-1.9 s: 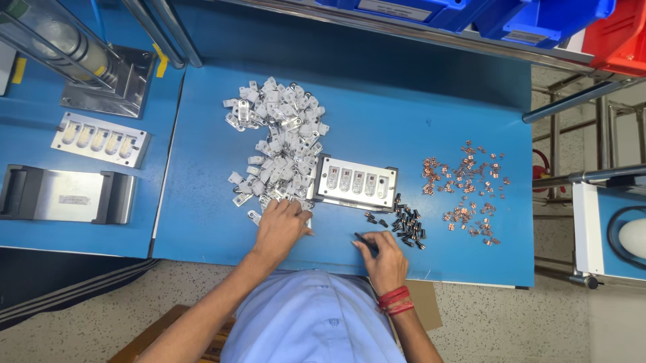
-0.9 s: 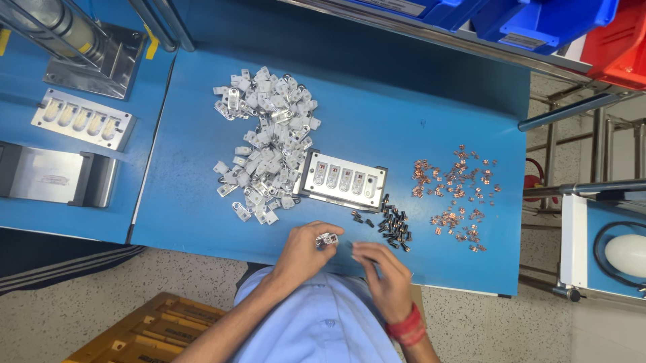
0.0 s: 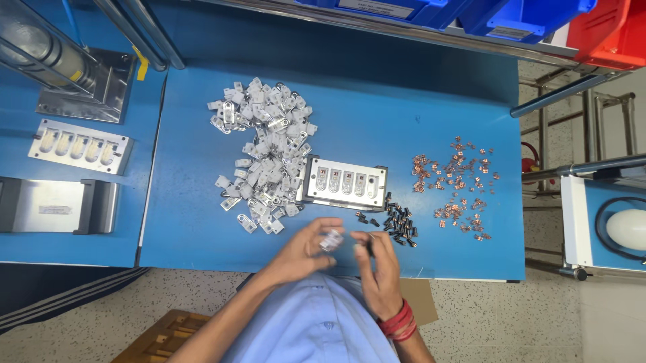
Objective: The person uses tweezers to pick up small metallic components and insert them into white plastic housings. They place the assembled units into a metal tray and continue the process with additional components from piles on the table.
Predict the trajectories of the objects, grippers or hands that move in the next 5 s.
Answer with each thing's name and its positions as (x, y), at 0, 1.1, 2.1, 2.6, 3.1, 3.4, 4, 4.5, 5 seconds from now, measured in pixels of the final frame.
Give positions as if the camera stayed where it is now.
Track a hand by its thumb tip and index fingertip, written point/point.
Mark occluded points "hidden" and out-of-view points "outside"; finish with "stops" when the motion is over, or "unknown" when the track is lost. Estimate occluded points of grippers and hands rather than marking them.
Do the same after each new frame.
black tweezers: (369, 246) (389, 226) (333, 263) (364, 264) (399, 230) (373, 218) (327, 242) (329, 238) (333, 225)
five-slot metal tray: (346, 184) (154, 178) (28, 179) stops
five-slot metal tray: (79, 146) (79, 146) (147, 130) (350, 194) (349, 174) (346, 180) (329, 177) stops
white plastic housing with metal tab: (331, 240) (205, 182) hidden hidden (52, 191) stops
white plastic housing with metal tab: hidden hidden hidden hidden hidden hidden hidden (284, 213) (314, 218)
left hand: (337, 264)/(347, 220) (155, 189)/(145, 177) (133, 140)/(149, 107) (339, 212)/(365, 174) (348, 197)/(372, 152) (338, 200)/(363, 153) (272, 215)/(260, 194) (284, 218)/(277, 195) (304, 210)/(318, 206)
right hand: (359, 249)/(356, 237) (376, 221)/(384, 212) (321, 253)/(334, 239) (356, 258)/(364, 250) (386, 228)/(394, 221) (364, 223)/(375, 215) (319, 248)/(319, 238) (312, 237)/(312, 230) (316, 224)/(323, 221)

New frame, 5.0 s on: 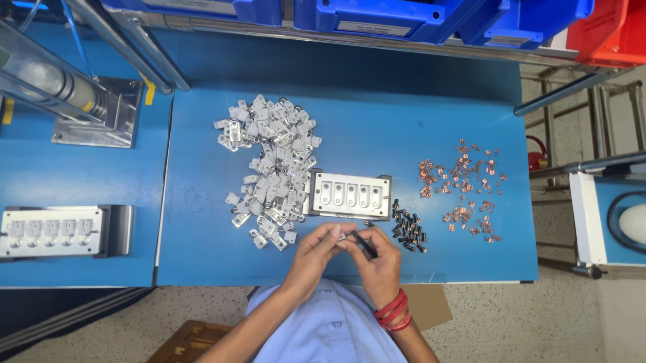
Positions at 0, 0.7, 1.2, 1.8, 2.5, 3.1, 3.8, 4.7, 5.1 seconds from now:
black tweezers: (363, 244) (354, 263) (365, 260) (445, 257) (398, 272) (366, 259) (370, 249) (384, 230) (377, 263)
white plastic housing with metal tab: (340, 235) (327, 247) (323, 193) (328, 192) stops
white plastic housing with metal tab: hidden hidden hidden hidden (333, 241) (326, 254) (332, 233) (341, 194) (341, 194)
white plastic housing with metal tab: hidden hidden hidden hidden hidden hidden hidden (280, 236) (325, 245)
left hand: (334, 231)/(347, 225) (330, 255)/(337, 237) (329, 198)/(323, 179) (310, 248)/(312, 227) (344, 250)/(344, 229) (334, 259)/(342, 245) (336, 242)/(342, 223) (290, 254)/(294, 239) (332, 256)/(331, 235)
right hand: (346, 243)/(353, 240) (347, 265)/(344, 256) (363, 265)/(365, 255) (424, 257)/(437, 249) (379, 273)/(382, 265) (352, 263)/(353, 254) (383, 261)/(384, 256) (364, 230)/(379, 230) (353, 267)/(357, 258)

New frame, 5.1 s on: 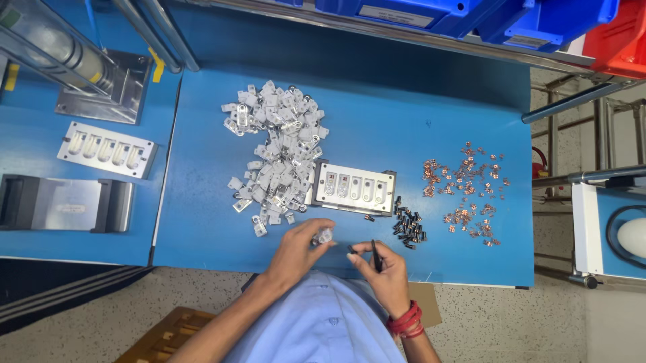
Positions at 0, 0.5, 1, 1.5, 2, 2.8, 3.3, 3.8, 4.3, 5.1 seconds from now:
black tweezers: (376, 256) (374, 251) (370, 256) (402, 254) (369, 232) (353, 235) (359, 258) (375, 248) (427, 255) (403, 201)
white plastic housing with metal tab: (323, 236) (340, 242) (342, 240) (360, 187) (353, 189) stops
white plastic housing with metal tab: hidden hidden hidden hidden hidden (324, 240) (328, 239) (344, 234) (380, 192) (365, 191)
left hand: (331, 246)/(331, 225) (348, 248)/(354, 233) (345, 251)/(359, 233) (364, 193)/(364, 172) (277, 244)/(247, 222) (330, 251)/(333, 230) (337, 246)/(342, 232) (343, 243)/(356, 228) (382, 202)/(380, 186) (349, 206)/(352, 186)
right hand: (351, 258)/(355, 250) (364, 255)/(364, 245) (368, 261)/(370, 255) (395, 252)/(397, 244) (354, 232)/(366, 218) (335, 243)/(339, 240) (364, 267)/(365, 261) (376, 257)/(377, 248) (417, 253)/(418, 241) (393, 201)/(399, 196)

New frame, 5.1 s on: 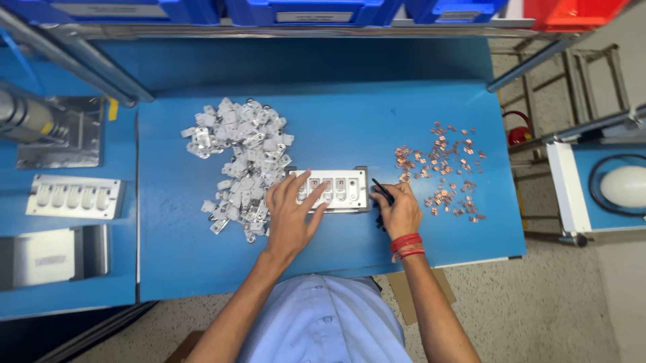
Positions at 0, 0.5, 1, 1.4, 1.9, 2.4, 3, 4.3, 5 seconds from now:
black tweezers: (384, 192) (388, 182) (355, 242) (347, 242) (343, 240) (330, 249) (374, 200) (294, 250) (361, 254)
five-slot metal tray: (327, 190) (327, 190) (327, 190) (327, 190) (327, 190) (327, 190) (327, 190) outside (28, 246)
five-slot metal tray: (74, 197) (74, 197) (74, 197) (74, 197) (74, 197) (74, 197) (74, 197) (74, 197) (84, 184)
white plastic housing with metal tab: (303, 187) (303, 187) (303, 187) (303, 187) (303, 187) (303, 187) (303, 187) outside outside
white plastic housing with metal tab: (316, 187) (316, 187) (316, 187) (316, 187) (316, 187) (316, 187) (316, 187) outside outside
white plastic housing with metal tab: (327, 189) (327, 189) (327, 189) (327, 189) (327, 189) (327, 189) (327, 189) outside outside
white plastic housing with metal tab: (340, 188) (340, 188) (340, 188) (340, 188) (340, 188) (340, 188) (340, 188) outside (17, 247)
white plastic housing with metal tab: hidden hidden (291, 240) (301, 238) (312, 241) (309, 244) (355, 200) (21, 245) (42, 243)
left hand: (324, 205)/(324, 185) (280, 230)/(270, 213) (300, 250)/(295, 223) (315, 244)/(320, 227) (324, 244)/(328, 230) (322, 251)/(331, 233) (330, 232)/(333, 216) outside (108, 210)/(112, 165)
right hand: (373, 194)/(379, 188) (375, 184)/(380, 185) (343, 245)/(335, 246) (334, 240)/(330, 245) (340, 244)/(340, 236) (341, 257)/(339, 254) (355, 207)/(364, 191) (281, 250)/(286, 231) (348, 249)/(355, 234)

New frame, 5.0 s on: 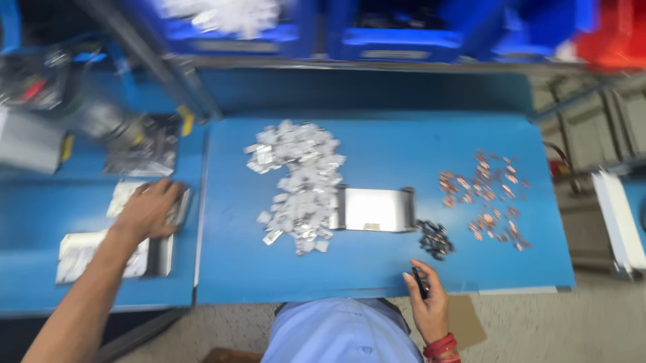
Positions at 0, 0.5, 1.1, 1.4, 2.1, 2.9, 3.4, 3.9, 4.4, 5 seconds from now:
black tweezers: (420, 282) (449, 259) (436, 234) (418, 271) (391, 253) (411, 261) (397, 272) (440, 262) (443, 221) (403, 275)
five-slot metal tray: (147, 203) (369, 212) (376, 210) stops
white plastic housing with metal tab: (59, 269) (93, 266) stops
white plastic housing with metal tab: (74, 267) (105, 265) stops
white plastic housing with metal tab: (90, 265) (116, 263) stops
white plastic housing with metal tab: (105, 264) (128, 262) stops
white plastic housing with metal tab: (123, 260) (141, 260) stops
white plastic housing with metal tab: hidden hidden hidden hidden (363, 259) (374, 264) (364, 261) (361, 208) (352, 211) (352, 211)
white plastic housing with metal tab: hidden hidden hidden hidden hidden hidden hidden hidden (324, 262) (349, 268)
left hand: (175, 229)/(183, 186) (402, 240)/(421, 188) (360, 245)/(346, 223) (340, 258)/(340, 238) (371, 263)/(372, 240) (389, 269)/(390, 252) (375, 269)/(381, 253) (372, 215)/(366, 196) (326, 266)/(317, 248) (353, 275)/(352, 254)
right hand: (407, 277)/(413, 262) (436, 261)/(441, 245) (425, 238)/(437, 230) (405, 270)/(412, 265) (374, 256)/(372, 256) (394, 265)/(393, 259) (403, 279)/(405, 274) (444, 265)/(446, 257) (431, 220)/(438, 215) (374, 287)/(381, 276)

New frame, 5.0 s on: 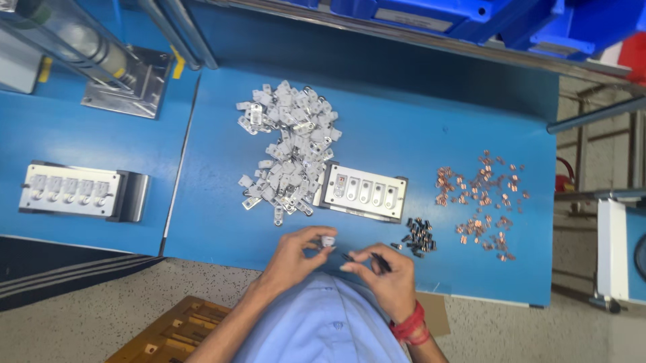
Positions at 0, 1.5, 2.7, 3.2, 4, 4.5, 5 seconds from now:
black tweezers: (381, 262) (418, 254) (375, 249) (388, 286) (442, 267) (418, 251) (361, 267)
white plastic housing with metal tab: (326, 242) (365, 192) stops
white plastic housing with metal tab: hidden hidden (347, 257) (343, 249) (371, 195) stops
left hand: (330, 251)/(334, 230) (370, 199)/(372, 181) (342, 269)/(353, 250) (353, 256)/(356, 242) (368, 206)/(367, 181) (300, 221)/(294, 202) (304, 240)/(297, 227)
right hand: (349, 268)/(358, 259) (414, 261)/(420, 251) (345, 262)/(358, 253) (381, 285)/(385, 279) (434, 263)/(434, 253) (406, 248)/(416, 248) (337, 277)/(347, 265)

